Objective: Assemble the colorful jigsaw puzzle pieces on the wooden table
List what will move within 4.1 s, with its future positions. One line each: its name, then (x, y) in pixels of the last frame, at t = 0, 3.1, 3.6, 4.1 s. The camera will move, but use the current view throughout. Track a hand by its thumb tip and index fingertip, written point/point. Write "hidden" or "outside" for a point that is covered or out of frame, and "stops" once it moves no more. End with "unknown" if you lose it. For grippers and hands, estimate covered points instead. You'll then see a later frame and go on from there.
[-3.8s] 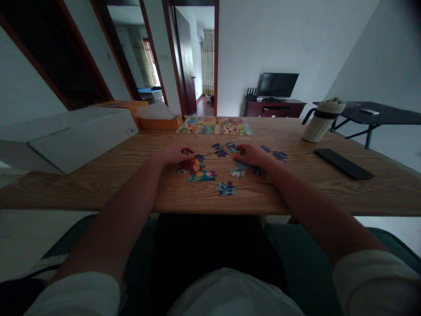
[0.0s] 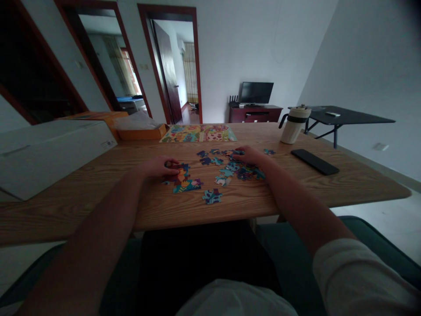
right hand: (232, 157)/(234, 152) (259, 168)/(259, 167) (260, 164)/(260, 158) (261, 158)/(263, 155)

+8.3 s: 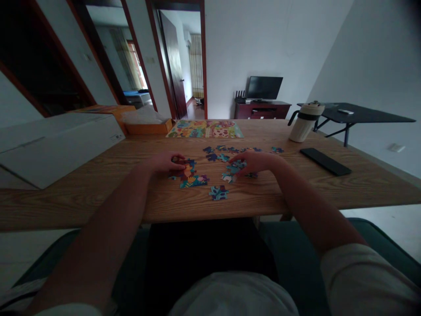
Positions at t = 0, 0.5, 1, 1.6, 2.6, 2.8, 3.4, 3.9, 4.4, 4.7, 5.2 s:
white and teal puzzle piece: (229, 177) (228, 173) (237, 162) (247, 148) (260, 132) (266, 128) (271, 126) hidden hidden hidden hidden
left hand: (187, 165)/(184, 160) (182, 146)/(183, 140) (217, 252)/(218, 253) (219, 257)/(204, 270) (176, 286)/(184, 271) (175, 282)/(183, 267) (172, 279)/(183, 265) (172, 280)/(182, 266) (173, 281)/(181, 266) (174, 281)/(181, 266) (175, 283)/(181, 267)
right hand: (237, 177)/(229, 163) (233, 181)/(229, 170) (232, 169)/(236, 160) (243, 152)/(246, 150) (258, 137)/(258, 132) (260, 132)/(262, 126) (270, 129)/(270, 125) (260, 142)/(259, 140) (247, 167)/(249, 162) (247, 158)/(253, 156) (248, 176)/(252, 170)

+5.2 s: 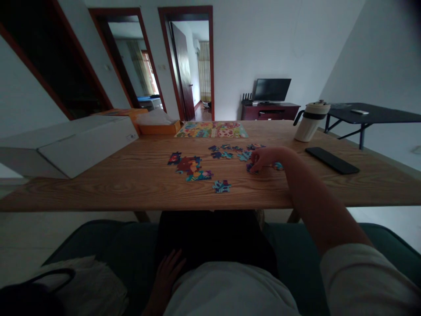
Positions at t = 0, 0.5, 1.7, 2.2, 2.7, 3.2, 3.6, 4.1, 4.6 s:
dark blue and teal puzzle piece: hidden hidden hidden hidden hidden (253, 146) (232, 130) (210, 143) (207, 144)
left hand: (180, 274)/(185, 260) (180, 275)/(186, 261) (264, 285)/(275, 293) unknown
right hand: (251, 174)/(255, 168) (245, 170)/(249, 164) (228, 162)/(226, 159) (247, 135)/(245, 135) (255, 150)/(252, 148) (255, 148)/(254, 144) (234, 133)/(230, 133) (220, 151)/(219, 139) (228, 143)/(230, 140)

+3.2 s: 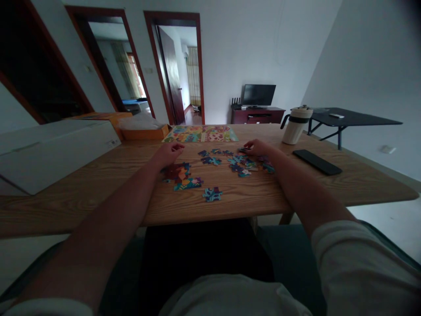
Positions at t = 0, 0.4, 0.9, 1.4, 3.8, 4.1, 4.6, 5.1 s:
dark blue and teal puzzle piece: (244, 150) (223, 135) (200, 149) (197, 150) hidden hidden hidden hidden
teal and red puzzle piece: hidden hidden hidden hidden (254, 146) (252, 140) (261, 135) (283, 143)
left hand: (183, 151)/(184, 151) (205, 145)/(209, 150) (207, 155)/(205, 152) (205, 159)/(203, 152) (185, 153)/(185, 152) stops
right hand: (246, 153)/(245, 149) (224, 138)/(221, 138) (210, 157)/(209, 145) (219, 149)/(220, 145) (254, 143)/(255, 147) (251, 140)/(255, 142) (263, 134)/(261, 137) (286, 139)/(280, 143)

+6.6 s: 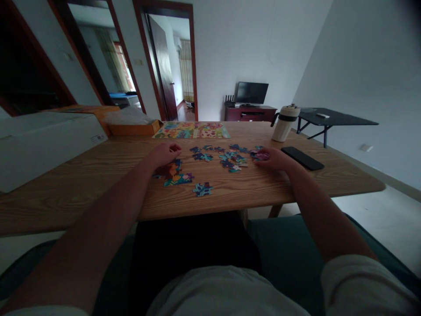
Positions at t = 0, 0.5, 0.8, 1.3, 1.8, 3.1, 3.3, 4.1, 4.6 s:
left hand: (180, 153)/(180, 152) (180, 153)/(181, 152) (180, 154)/(180, 152) (180, 153)/(180, 153) (179, 153)/(179, 152) (170, 159)/(171, 157) (172, 158)/(172, 157) (176, 162)/(176, 159) (176, 162)/(176, 159)
right hand: (256, 163)/(256, 155) (260, 156)/(259, 153) (259, 158)/(258, 155) (259, 157)/(257, 152) (263, 154)/(260, 150) (228, 169)/(221, 162) (226, 164)/(222, 162) (187, 177)/(182, 175) (191, 174)/(185, 173)

